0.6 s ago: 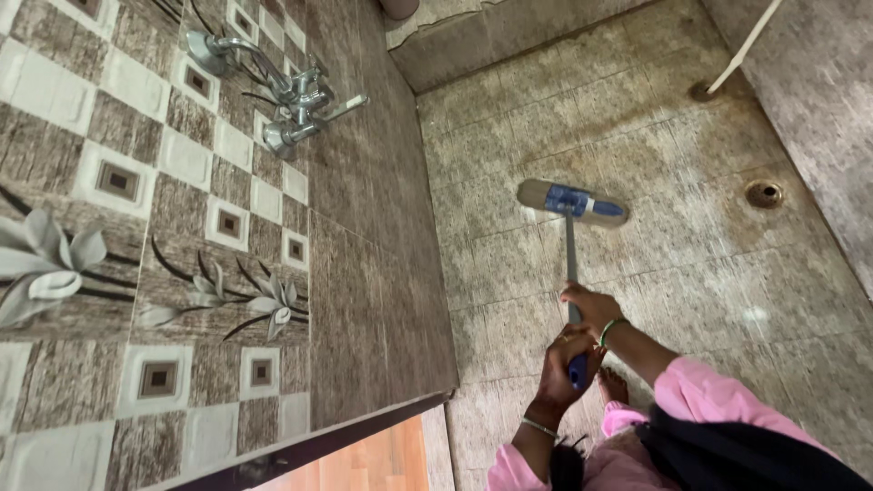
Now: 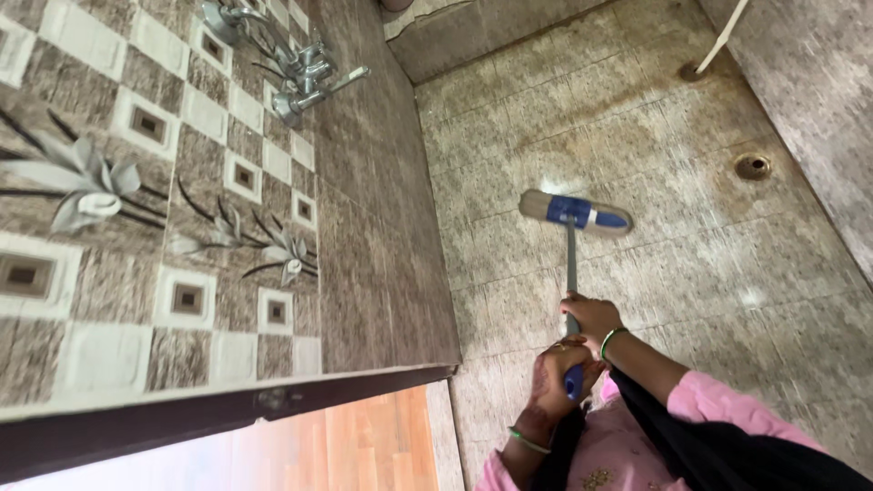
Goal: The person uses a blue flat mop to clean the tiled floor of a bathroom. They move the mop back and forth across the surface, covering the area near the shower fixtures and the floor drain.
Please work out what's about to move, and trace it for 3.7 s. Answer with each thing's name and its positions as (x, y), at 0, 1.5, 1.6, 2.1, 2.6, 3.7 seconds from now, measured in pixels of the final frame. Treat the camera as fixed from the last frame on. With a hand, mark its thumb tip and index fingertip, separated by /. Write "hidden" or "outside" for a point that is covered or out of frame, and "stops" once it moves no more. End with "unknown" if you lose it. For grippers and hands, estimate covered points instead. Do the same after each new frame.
blue flat mop with grey handle: (572, 228) (585, 259) (584, 276) (587, 194) (596, 182) (608, 163)
left hand: (605, 364)/(589, 370) (582, 386)/(572, 393) (580, 397)/(570, 404) (596, 302)/(593, 303) (617, 305)/(608, 311) (629, 267)/(620, 274)
right hand: (570, 323)/(566, 314) (563, 346)/(563, 342) (561, 359)/(561, 355) (573, 298)/(575, 281) (589, 290)/(587, 274) (599, 264)/(597, 245)

